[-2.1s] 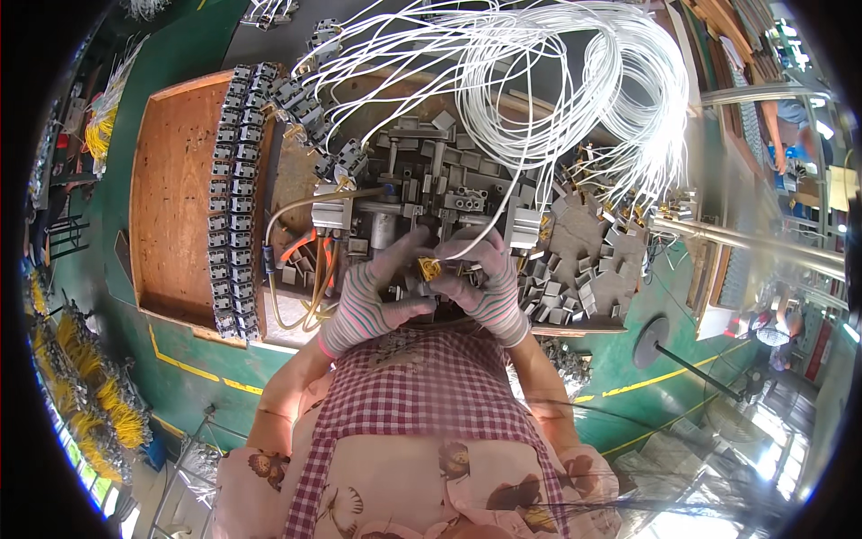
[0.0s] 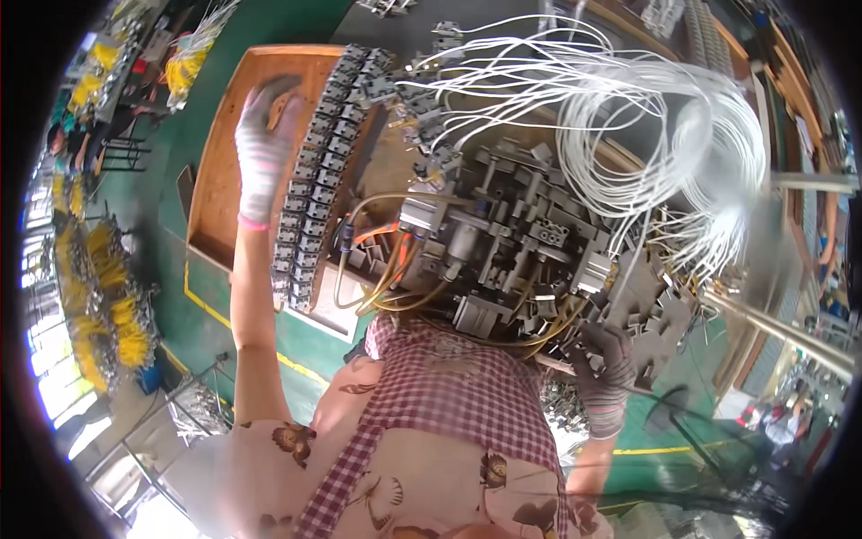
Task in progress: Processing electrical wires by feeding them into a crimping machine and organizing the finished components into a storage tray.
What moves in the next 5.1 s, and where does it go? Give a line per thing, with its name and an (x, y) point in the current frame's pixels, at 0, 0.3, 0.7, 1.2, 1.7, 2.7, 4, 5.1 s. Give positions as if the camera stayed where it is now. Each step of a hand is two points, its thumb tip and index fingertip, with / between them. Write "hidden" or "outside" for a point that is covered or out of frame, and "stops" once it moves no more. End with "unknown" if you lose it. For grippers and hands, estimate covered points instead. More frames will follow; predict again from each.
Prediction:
white wire with brass terminal: (633, 263) (619, 252) (599, 258) (601, 290) (569, 255) (551, 204) hidden hidden
white wire with brass terminal: hidden hidden hidden hidden (620, 234) (620, 234) (625, 253) (576, 244)
gray switch housing: hidden hidden (258, 301) (430, 287) (494, 297) (493, 255) hidden hidden
gray switch housing: hidden hidden hidden hidden hidden hidden (252, 283) (506, 291)
left hand: (305, 107)/(306, 89) (234, 259)/(228, 247) (274, 297)/(255, 280) (426, 320)/(432, 251) (487, 325)/(505, 256) (467, 265)/(493, 250) (253, 266)/(239, 250) (499, 330)/(512, 260)
right hand: (572, 350)/(589, 328) (623, 311)/(629, 302) (579, 311)/(574, 294) (578, 347)/(579, 305) (503, 311)/(530, 269) (533, 272)/(552, 235) (594, 335)/(603, 319) (520, 311)/(549, 276)

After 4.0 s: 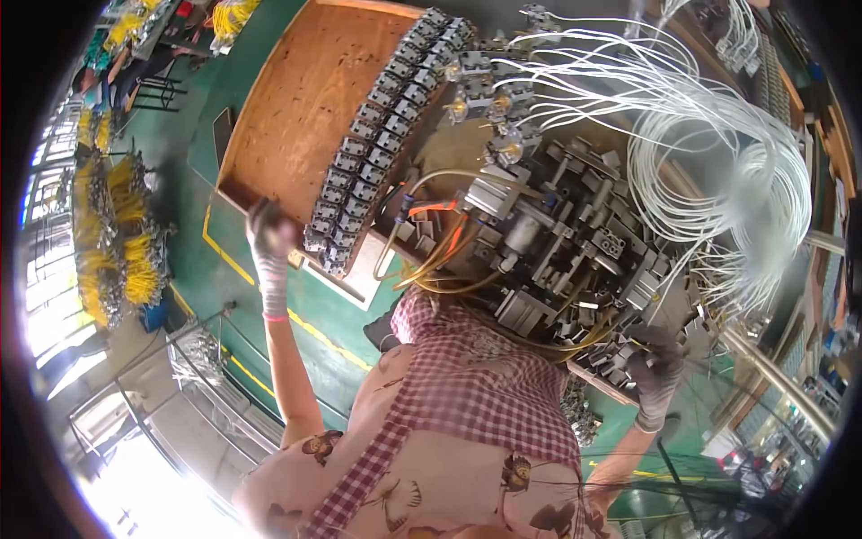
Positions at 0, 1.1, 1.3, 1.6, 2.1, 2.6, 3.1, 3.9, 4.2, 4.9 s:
white wire with brass terminal: (672, 280) (640, 264) (630, 253) (624, 247) (608, 210) (597, 193) (618, 199) hidden hidden hidden
white wire with brass terminal: hidden (691, 270) (691, 270) (691, 270) (691, 270) (691, 270) (691, 270) (683, 275) (680, 277) (646, 276)
gray switch housing: (287, 239) (561, 295) (565, 298) (554, 301) (564, 268) (549, 252) (561, 250) hidden hidden hidden
gray switch housing: hidden hidden hidden hidden hidden hidden hidden (321, 237) (316, 233) (554, 299)
left hand: (291, 221)/(277, 201) (549, 333)/(571, 265) (564, 338)/(584, 261) (548, 332)/(576, 263) (552, 278)/(563, 239) (521, 258)/(551, 247) (566, 264)/(583, 212) (296, 212)/(291, 200) (306, 231)/(286, 213) (548, 335)/(585, 260)
right hand: (625, 353)/(637, 339) (572, 318)/(608, 289) (564, 314)/(601, 284) (557, 313)/(591, 279) (549, 286)/(583, 237) (566, 275)/(594, 234) (641, 313)/(667, 293) (641, 352)/(656, 335) (645, 331)/(648, 321) (557, 311)/(592, 282)

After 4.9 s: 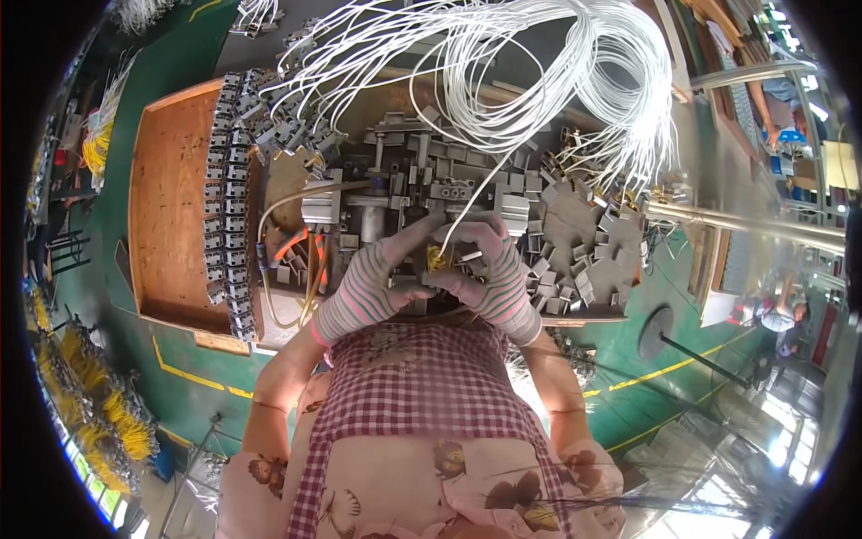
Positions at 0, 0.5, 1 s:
white wire with brass terminal: (473, 199) (453, 191) (450, 158)
gray switch housing: (419, 268) (418, 265) (416, 228)
left hand: (434, 303)/(433, 218) (420, 276)/(414, 234) (397, 254)/(408, 229)
right hand: (431, 278)/(445, 234) (413, 304)/(421, 230) (419, 250)/(420, 194)

